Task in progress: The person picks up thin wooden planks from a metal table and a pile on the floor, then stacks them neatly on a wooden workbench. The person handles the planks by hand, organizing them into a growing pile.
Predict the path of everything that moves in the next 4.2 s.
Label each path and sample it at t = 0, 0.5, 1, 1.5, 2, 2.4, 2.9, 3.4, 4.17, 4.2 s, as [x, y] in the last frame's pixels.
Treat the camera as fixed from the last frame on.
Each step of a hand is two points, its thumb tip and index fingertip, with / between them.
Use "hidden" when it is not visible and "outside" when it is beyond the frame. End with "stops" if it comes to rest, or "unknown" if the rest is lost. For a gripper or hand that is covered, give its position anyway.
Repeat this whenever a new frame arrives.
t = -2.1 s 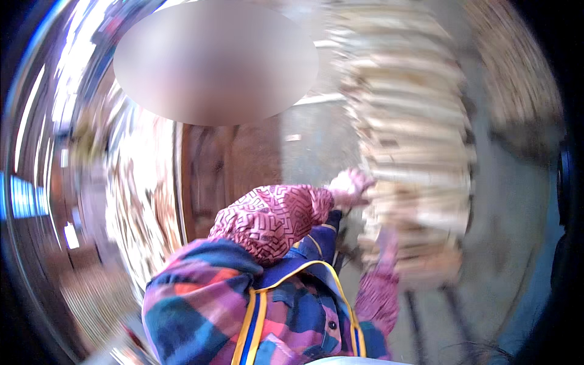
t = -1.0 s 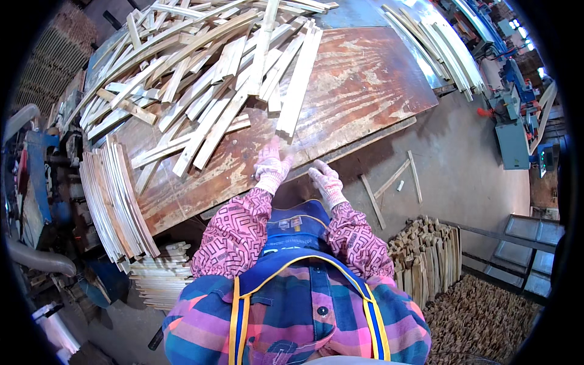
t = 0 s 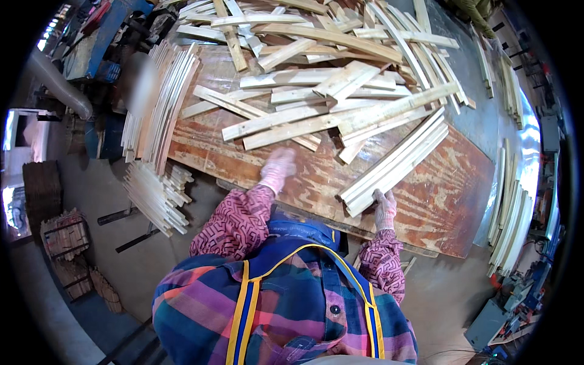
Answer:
heap of loose wooden planks: [315, 64] [315, 64] [314, 41] [374, 34] [381, 15] outside stops
bundle of pale planks: [394, 162] [387, 159] [381, 146] [402, 112] [439, 80] hidden hidden hidden hidden hidden
pale wooden plank: hidden hidden hidden [438, 118] [439, 87] [315, 78] [219, 115] [204, 104] [195, 105] [195, 105]
tan wooden plank: hidden hidden hidden hidden hidden [275, 67] [293, 45] [336, 75] [311, 44] [311, 44]
whitish wooden plank: hidden hidden hidden hidden hidden hidden [289, 91] [336, 100] [325, 84] [325, 84]
pair of tan wooden planks: hidden hidden hidden hidden hidden [240, 46] [240, 46] [240, 46] [240, 63] [242, 65]
left hand: [294, 158]/[290, 151] [249, 142]/[249, 136] [251, 117]/[249, 95] [325, 50]/[327, 45] [356, 36]/[356, 26] [289, 139]/[291, 117] [214, 139]/[239, 137] [206, 153]/[205, 150] [236, 89]/[240, 89] [238, 88]/[242, 88]
right hand: [378, 188]/[378, 184] [371, 175]/[378, 172] [353, 162]/[363, 167] [400, 119]/[406, 119] [430, 88]/[431, 94] [288, 132]/[298, 118] [297, 77]/[296, 58] [340, 147]/[355, 131] [250, 88]/[252, 83] [254, 84]/[256, 79]

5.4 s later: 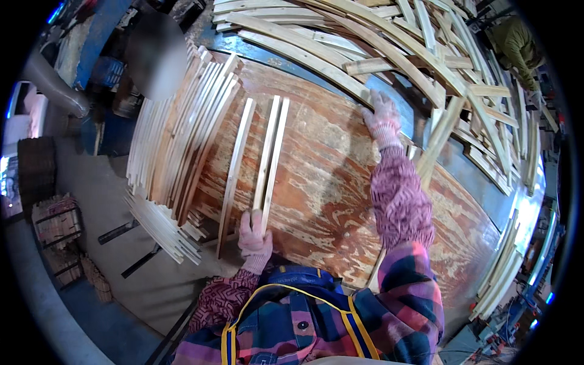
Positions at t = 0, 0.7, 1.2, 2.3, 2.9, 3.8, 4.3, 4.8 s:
pair of tan wooden planks: [271, 160] [262, 172] stops
pale wooden plank: [308, 64] [293, 148] [273, 160] stops
pale wooden plank: hidden [308, 62] [317, 137] [233, 166] [225, 165] stops
curved tan plank: [292, 38] [292, 38] [292, 38] [324, 171] [310, 174] [220, 135] [206, 147] [206, 147]
pale wooden plank: hidden hidden hidden hidden hidden [295, 43] [330, 140] [281, 154]
light wooden plank: hidden hidden hidden hidden hidden [341, 25] [341, 25] [375, 39]
left hand: [270, 231]/[257, 210] [310, 185]/[303, 168] [327, 173]/[321, 168] [235, 219]/[225, 198] [296, 181]/[312, 186] [219, 195]/[213, 188] [237, 172]/[225, 158] [281, 213]/[271, 192]
right hand: [362, 113]/[371, 94] [364, 105]/[372, 88] [351, 193]/[347, 186] [327, 221]/[315, 221] [342, 203]/[349, 193] [350, 84]/[357, 72] [338, 192]/[333, 194] [361, 91]/[386, 78]

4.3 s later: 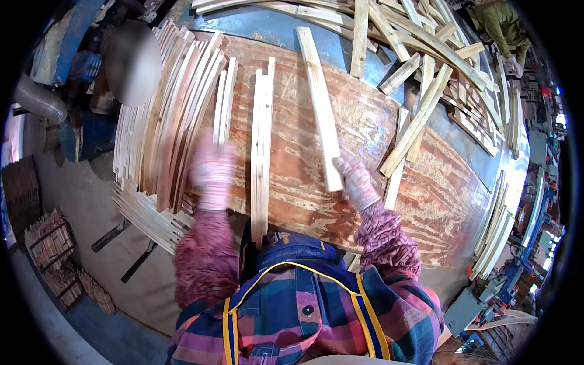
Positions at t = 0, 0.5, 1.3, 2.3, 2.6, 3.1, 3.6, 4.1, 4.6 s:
pale wooden plank: [319, 108] [271, 125] [273, 120] [273, 120] [273, 120] hidden hidden hidden hidden
light wooden plank: [360, 36] [358, 11] [269, 116] [262, 123] [262, 123] [262, 123] [262, 123] hidden hidden
light wooden plank: [388, 32] [388, 32] [354, 19] [271, 123] [271, 123] [271, 123] [271, 123] hidden hidden
knotty wooden plank: hidden hidden [317, 3] [323, 87] [315, 102] [233, 134] [239, 143] [239, 143] hidden
long curved plank: hidden [452, 43] [452, 43] [452, 43] [452, 43] [425, 78] [402, 141] [400, 141] [376, 147]
pinkish wooden plank: hidden hidden hidden hidden hidden [400, 106] [400, 106] [304, 141] [282, 143]
left hand: [230, 146]/[215, 132] [277, 184]/[265, 163] [283, 195]/[277, 173] [345, 117]/[333, 107] [330, 139]/[326, 129] [232, 195]/[217, 176] [252, 172]/[240, 151] [313, 156]/[296, 142] [324, 154]/[351, 138]
right hand: [333, 158]/[327, 160] [346, 60]/[370, 47] [362, 71]/[366, 62] [350, 118]/[354, 99] [390, 48]/[421, 62] [388, 128]/[410, 119] [384, 176]/[401, 162] [367, 183]/[394, 171] [363, 209]/[374, 196]

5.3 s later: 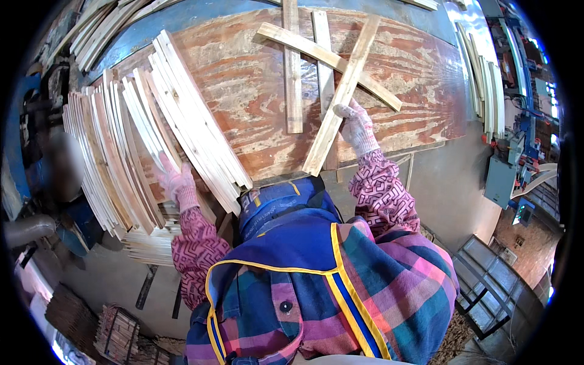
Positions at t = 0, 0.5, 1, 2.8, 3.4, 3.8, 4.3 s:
tan wooden plank: [345, 93] [257, 94] [248, 106] [197, 120] hidden hidden hidden
whitish wooden plank: [326, 82] [326, 82] [326, 82] [326, 82] [320, 106] [231, 88] [207, 77]
long curved plank: [162, 123] [163, 142] [163, 142] [163, 142] hidden hidden hidden
brownish wooden plank: [292, 66] [292, 66] [292, 66] [282, 92] [217, 97] [206, 95] [206, 95]
curved tan plank: [330, 60] [330, 60] [315, 85] [204, 119] [204, 119] hidden hidden
left hand: [185, 166]/[159, 155] [278, 136]/[261, 118] [257, 134]/[256, 130] [194, 162]/[194, 141] [246, 133]/[225, 113] [266, 120]/[229, 104] [242, 105]/[215, 92]
right hand: [338, 106]/[335, 93] [292, 102]/[297, 79] [326, 108]/[316, 102] [275, 131]/[278, 107] [311, 150]/[311, 133] [265, 153]/[264, 140] [264, 1]/outside

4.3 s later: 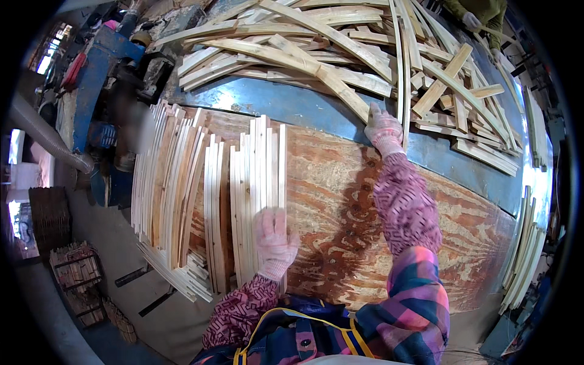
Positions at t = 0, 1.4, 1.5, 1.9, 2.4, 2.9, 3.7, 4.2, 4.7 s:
long wooden plank: [404, 78] [427, 84] [411, 94] [386, 142] [335, 168] [244, 181] [173, 229] [176, 222] hidden
left hand: [300, 232]/[282, 209] [321, 236]/[313, 212] [329, 226]/[321, 203] [354, 215]/[353, 207] [326, 241]/[318, 216] [266, 247]/[240, 229] [202, 243]/[199, 242] [199, 235]/[194, 235] [165, 262]/[159, 261]
right hand: [366, 128]/[371, 115] [385, 123]/[404, 115] [399, 137]/[400, 124] [395, 168]/[394, 166] [388, 111]/[390, 114] [292, 172]/[312, 150] [323, 258]/[346, 247] [318, 261]/[336, 252] [337, 261]/[347, 253]

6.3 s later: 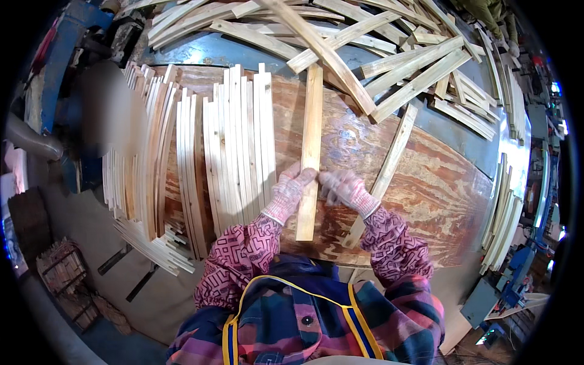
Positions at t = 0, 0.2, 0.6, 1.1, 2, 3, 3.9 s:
yellowish wooden plank: [310, 151] [308, 152] [316, 175] [285, 145] [287, 155] [302, 160] hidden
curved brownish plank: [327, 53] [321, 54] [353, 97] [359, 118] [179, 165] [166, 157] [166, 157]
small bunch of tan planks: hidden hidden hidden hidden [274, 19] [358, 147] [329, 147]
pale wooden plank: [342, 41] [342, 41] [342, 41] [342, 41] [342, 41] [342, 41] [339, 20]
left hand: [315, 171]/[313, 164] [314, 175]/[314, 168] [316, 216]/[308, 199] [292, 196]/[282, 175] [183, 200]/[173, 198] [302, 187]/[294, 156] [302, 74]/[294, 55]
right hand: [324, 175]/[326, 166] [353, 116]/[363, 98] [366, 145]/[349, 148] [359, 182]/[354, 181] [300, 62]/[316, 40] [365, 172]/[348, 166] [317, 202]/[317, 190]

